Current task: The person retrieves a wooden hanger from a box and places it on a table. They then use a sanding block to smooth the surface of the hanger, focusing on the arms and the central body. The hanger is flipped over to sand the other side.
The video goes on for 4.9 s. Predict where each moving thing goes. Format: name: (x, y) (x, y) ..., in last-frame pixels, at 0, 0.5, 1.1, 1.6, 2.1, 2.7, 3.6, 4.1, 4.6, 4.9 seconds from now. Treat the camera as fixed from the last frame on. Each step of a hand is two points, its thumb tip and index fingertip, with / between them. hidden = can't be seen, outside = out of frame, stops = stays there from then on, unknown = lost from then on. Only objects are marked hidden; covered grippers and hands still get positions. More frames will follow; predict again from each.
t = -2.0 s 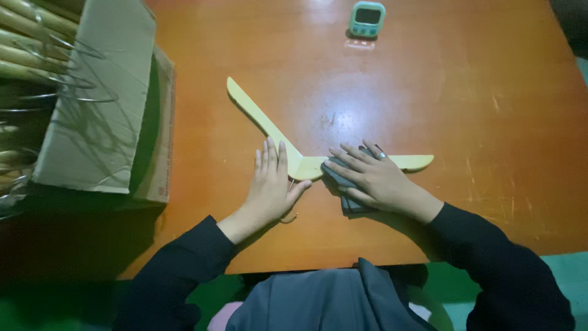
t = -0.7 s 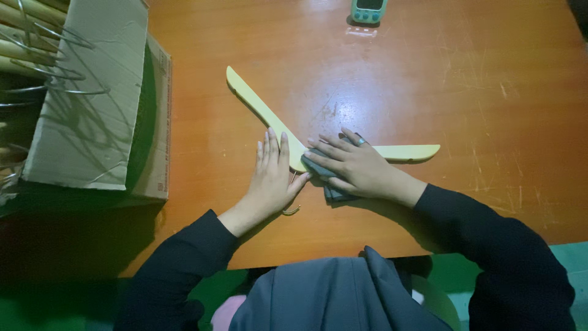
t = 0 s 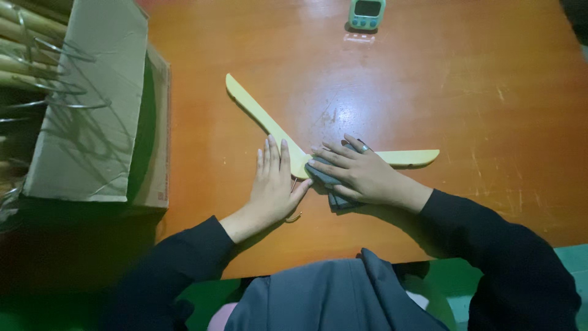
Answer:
wooden hanger with metal hook: (300, 164) (301, 164) (301, 164) (304, 166) (303, 166) (299, 161) (300, 151) (310, 162) (313, 178) (312, 182)
dark grey folded sanding pad: (339, 177) (340, 176) (339, 176) (346, 167) (349, 179) (333, 181) (336, 169) (342, 169) (346, 154) (345, 148)
left hand: (309, 182)/(281, 141) (310, 182)/(281, 141) (309, 182)/(281, 142) (311, 182)/(281, 142) (309, 183)/(281, 142) (303, 185)/(283, 141) (300, 157)/(283, 124) (310, 165)/(297, 128) (317, 189)/(301, 147) (320, 207)/(298, 151)
right hand: (332, 186)/(311, 161) (332, 186)/(311, 161) (331, 185)/(310, 161) (335, 171)/(322, 142) (341, 189)/(321, 162) (327, 192)/(304, 170) (325, 177)/(306, 149) (332, 163)/(322, 141) (331, 173)/(313, 148) (330, 163)/(312, 139)

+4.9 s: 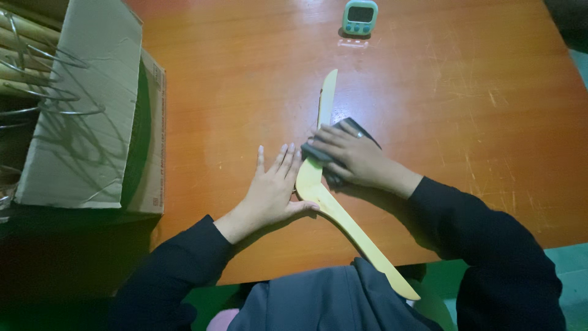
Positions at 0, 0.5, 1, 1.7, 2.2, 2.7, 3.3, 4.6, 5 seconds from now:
wooden hanger with metal hook: (309, 183) (308, 149) (306, 125) (299, 146) stops
dark grey folded sanding pad: (341, 150) (352, 118) (357, 116) (362, 169) (341, 166) (357, 174) (341, 168) stops
left hand: (317, 208)/(294, 153) (301, 150)/(294, 106) (313, 174)/(299, 131) (285, 172)/(283, 140) (291, 168)/(290, 139) (297, 162)/(289, 138) (297, 162)/(294, 135) stops
right hand: (326, 165)/(308, 141) (331, 125)/(327, 103) (338, 117)/(344, 99) (331, 165)/(344, 151) (314, 163)/(314, 147) (345, 182)/(332, 153) (326, 176)/(317, 149) stops

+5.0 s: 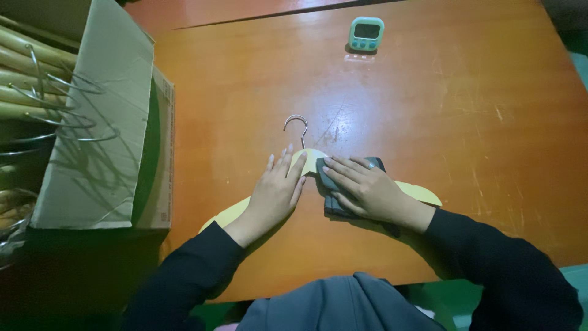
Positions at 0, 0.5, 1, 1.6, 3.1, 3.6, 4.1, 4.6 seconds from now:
dark grey folded sanding pad: (350, 186) (350, 184) (351, 184) (350, 185) (350, 185) (350, 183) (354, 182) (329, 178)
right hand: (336, 193)/(326, 166) (337, 193)/(326, 166) (337, 193)/(326, 166) (336, 193)/(326, 166) (335, 192)/(326, 164) (336, 190)/(326, 162) (338, 187)/(330, 159) (312, 184)/(303, 156)

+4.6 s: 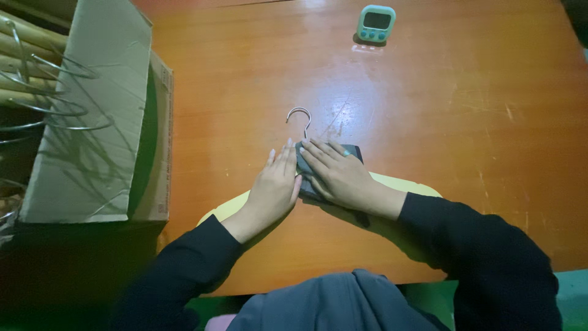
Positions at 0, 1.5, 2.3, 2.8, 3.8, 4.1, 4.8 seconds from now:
dark grey folded sanding pad: (329, 172) (339, 176) (347, 189) (360, 190) (348, 181) stops
right hand: (312, 178)/(304, 149) (317, 177)/(309, 155) (322, 191)/(313, 167) (342, 191)/(328, 163) (325, 191)/(316, 160) (327, 181)/(320, 154) (325, 180)/(319, 155)

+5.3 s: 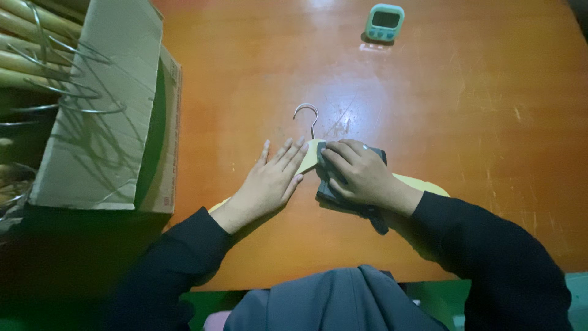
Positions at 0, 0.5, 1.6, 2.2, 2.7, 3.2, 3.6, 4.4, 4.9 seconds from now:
right hand: (331, 178)/(324, 152) (330, 185)/(321, 152) (344, 186)/(322, 150) (331, 179)/(317, 146) (343, 184)/(330, 154) (328, 176)/(318, 147) (328, 178)/(319, 147) (332, 188)/(316, 163) (334, 185)/(322, 157)

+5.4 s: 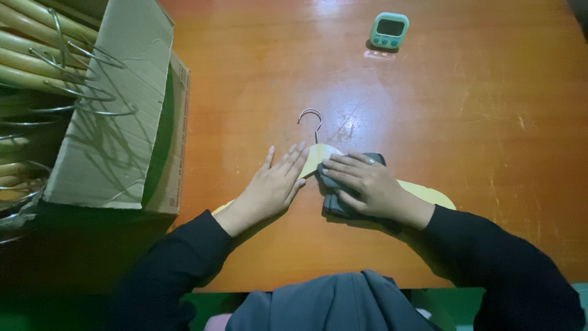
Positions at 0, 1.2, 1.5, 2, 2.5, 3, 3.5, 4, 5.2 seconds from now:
right hand: (341, 193)/(327, 170) (337, 186)/(324, 152) (339, 188)/(327, 154) (332, 188)/(319, 155) (330, 193)/(316, 163) (341, 187)/(330, 154) (341, 185)/(328, 155) (338, 189)/(324, 158) (352, 188)/(332, 157)

